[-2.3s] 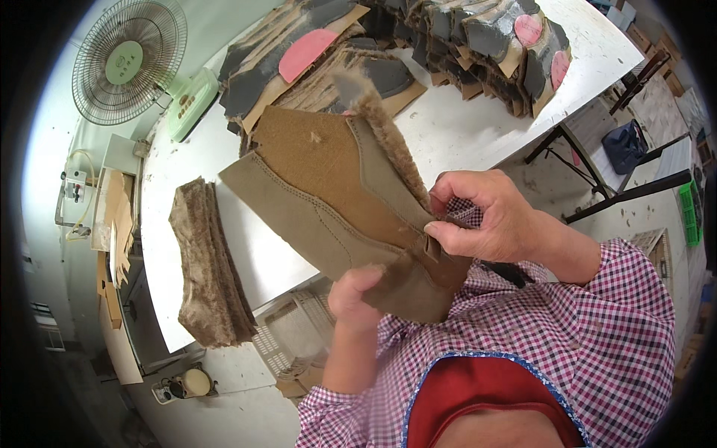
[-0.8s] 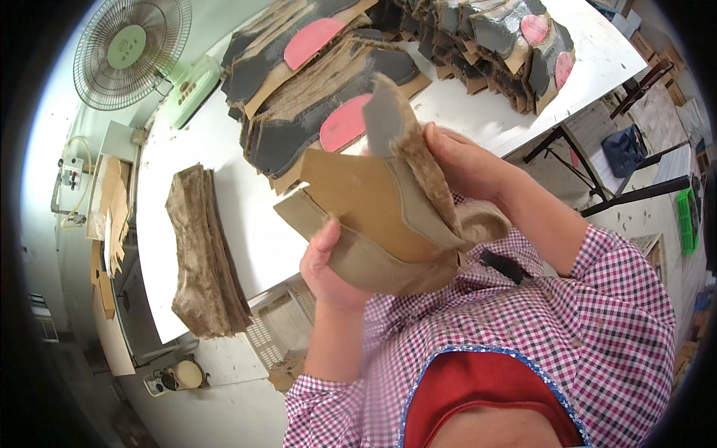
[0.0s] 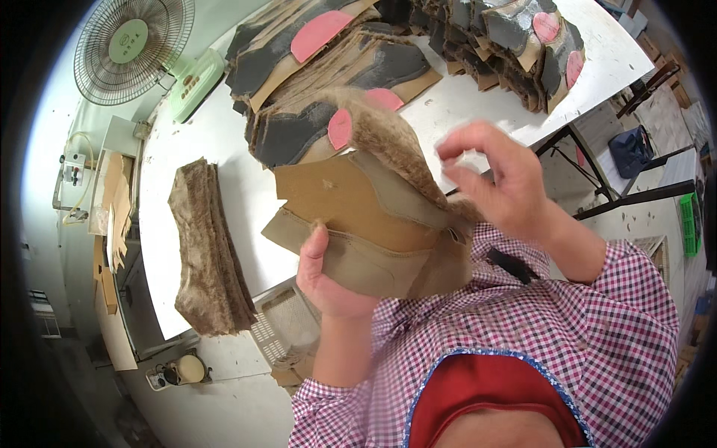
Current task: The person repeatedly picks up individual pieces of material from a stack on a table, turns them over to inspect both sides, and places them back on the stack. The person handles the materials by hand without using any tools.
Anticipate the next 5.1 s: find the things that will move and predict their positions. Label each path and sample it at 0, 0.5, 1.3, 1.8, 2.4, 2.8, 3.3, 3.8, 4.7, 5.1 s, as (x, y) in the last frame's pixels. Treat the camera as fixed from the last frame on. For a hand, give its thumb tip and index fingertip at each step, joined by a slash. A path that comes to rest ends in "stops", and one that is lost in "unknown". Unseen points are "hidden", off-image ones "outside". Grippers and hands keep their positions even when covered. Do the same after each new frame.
fur-lined tan leather boot upper: (381, 224) (370, 227) (383, 230) (399, 235) (414, 163) (429, 181) (417, 200) (394, 189) (387, 186) (401, 190)
left hand: (308, 237)/(325, 188) (311, 250)/(327, 193) (350, 244)/(372, 196) (372, 240)/(393, 199) (426, 230)/(411, 198) (394, 232)/(404, 208) (436, 277)/(432, 233) (402, 282)/(395, 231) (383, 246)/(385, 209) (414, 249)/(407, 214)
right hand: (441, 172)/(443, 143) (437, 233)/(440, 209) (426, 224)/(432, 207) (434, 217)/(446, 208) (449, 64)/(435, 75) (462, 66)/(445, 76) (439, 100)/(406, 125) (467, 136)/(463, 136) (516, 160)/(509, 144) (502, 217)/(505, 197)

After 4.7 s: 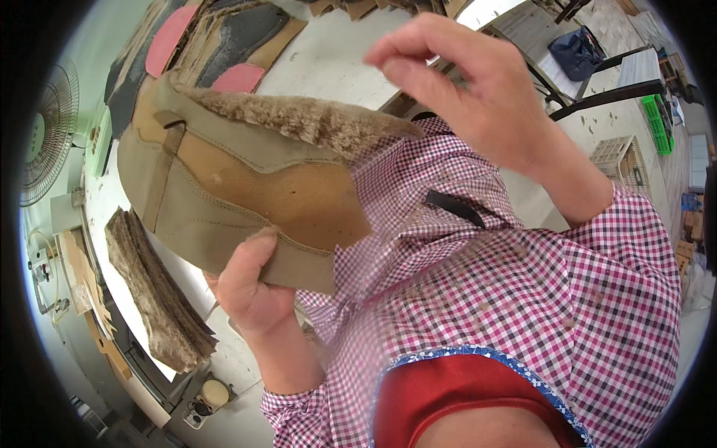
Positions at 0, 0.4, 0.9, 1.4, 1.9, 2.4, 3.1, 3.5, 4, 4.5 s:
fur-lined tan leather boot upper: (241, 179) (245, 183) (246, 184) (230, 171) (233, 173) (229, 165) (239, 134) (258, 119) (203, 84) (292, 141)
left hand: (261, 249)/(247, 207) (296, 241)/(273, 203) (313, 258)/(278, 205) (315, 238)/(278, 190) (325, 219)/(288, 188) (340, 223)/(300, 191) (375, 220)/(349, 194) (402, 222)/(380, 199) (315, 224)/(287, 202) (310, 186)/(278, 164)
right hand: (391, 82)/(376, 64) (394, 168)/(382, 142) (366, 191)/(361, 155) (374, 199)/(376, 178) (358, 195)/(360, 176) (349, 206)/(351, 185) (344, 172)/(337, 159) (326, 77)/(310, 68) outside (317, 95)/(316, 81)

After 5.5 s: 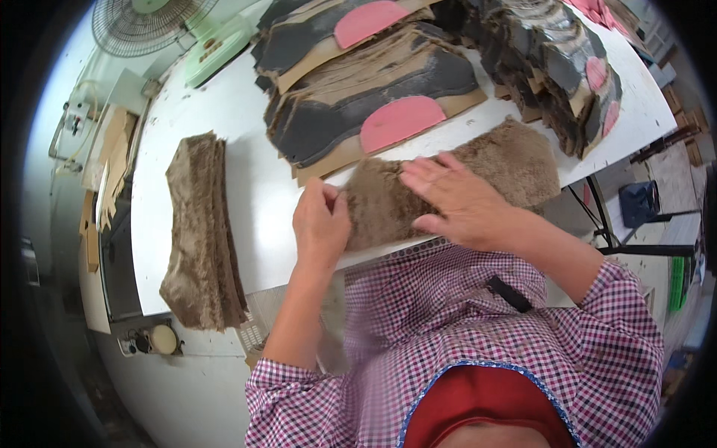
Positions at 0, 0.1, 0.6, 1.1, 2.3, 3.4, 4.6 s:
fur-lined tan leather boot upper: (448, 188) (446, 187) (456, 185) (444, 195) (189, 234) stops
fur-lined tan leather boot upper: (381, 110) (381, 110) (381, 110) (381, 110) (374, 119) (397, 176) (411, 216)
left hand: (339, 198)/(331, 199) (338, 198)/(329, 191) (425, 189)/(410, 153) (439, 167)/(409, 163) (376, 166)/(377, 157) (403, 191)/(420, 162) (368, 275)/(389, 221)
right hand: (421, 222)/(410, 174) (406, 231)/(399, 179) (427, 209)/(423, 160) (515, 143)/(512, 118) (381, 110)/(388, 119) (457, 253)/(463, 177) (482, 183)/(471, 190)

